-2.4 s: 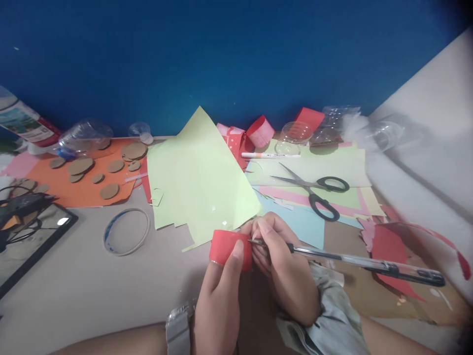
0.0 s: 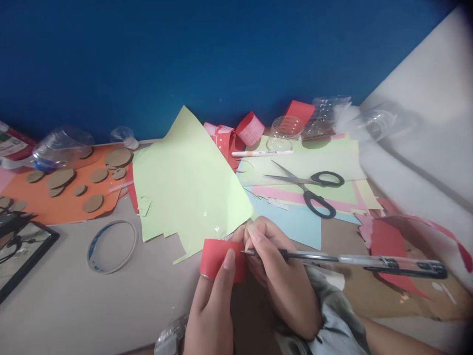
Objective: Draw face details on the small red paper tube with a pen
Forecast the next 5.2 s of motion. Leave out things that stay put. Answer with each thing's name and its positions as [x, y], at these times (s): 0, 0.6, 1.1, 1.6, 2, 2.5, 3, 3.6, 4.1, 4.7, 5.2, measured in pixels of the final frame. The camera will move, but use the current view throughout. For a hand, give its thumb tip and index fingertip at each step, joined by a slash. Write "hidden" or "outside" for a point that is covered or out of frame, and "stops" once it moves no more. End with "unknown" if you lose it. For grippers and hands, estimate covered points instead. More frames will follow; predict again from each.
black and clear pen: [337, 259] [337, 261] [338, 264] [339, 263] [339, 265] [342, 265] [345, 269] [345, 273] [340, 265] [344, 273] [349, 284]

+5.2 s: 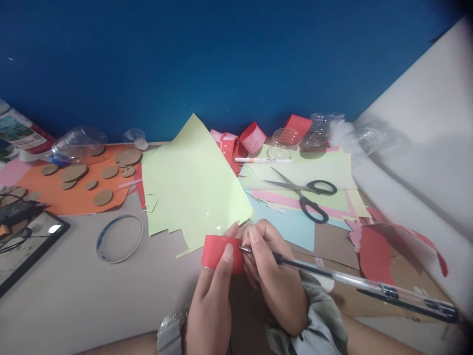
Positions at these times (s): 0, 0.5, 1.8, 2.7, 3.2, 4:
left hand: [231, 239]/[237, 227] [229, 242]/[237, 243] [226, 243]/[235, 244] [227, 243]/[235, 243] [225, 247]/[234, 247] [227, 243]/[234, 242]
right hand: [242, 220]/[252, 253] [240, 221]/[250, 254] [241, 226]/[249, 255] stops

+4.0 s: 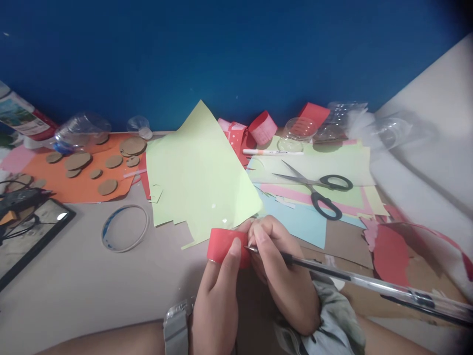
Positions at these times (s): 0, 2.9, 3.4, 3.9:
left hand: [233, 236]/[240, 236] [235, 230]/[249, 220] [236, 233]/[244, 224] [235, 233]/[242, 229]

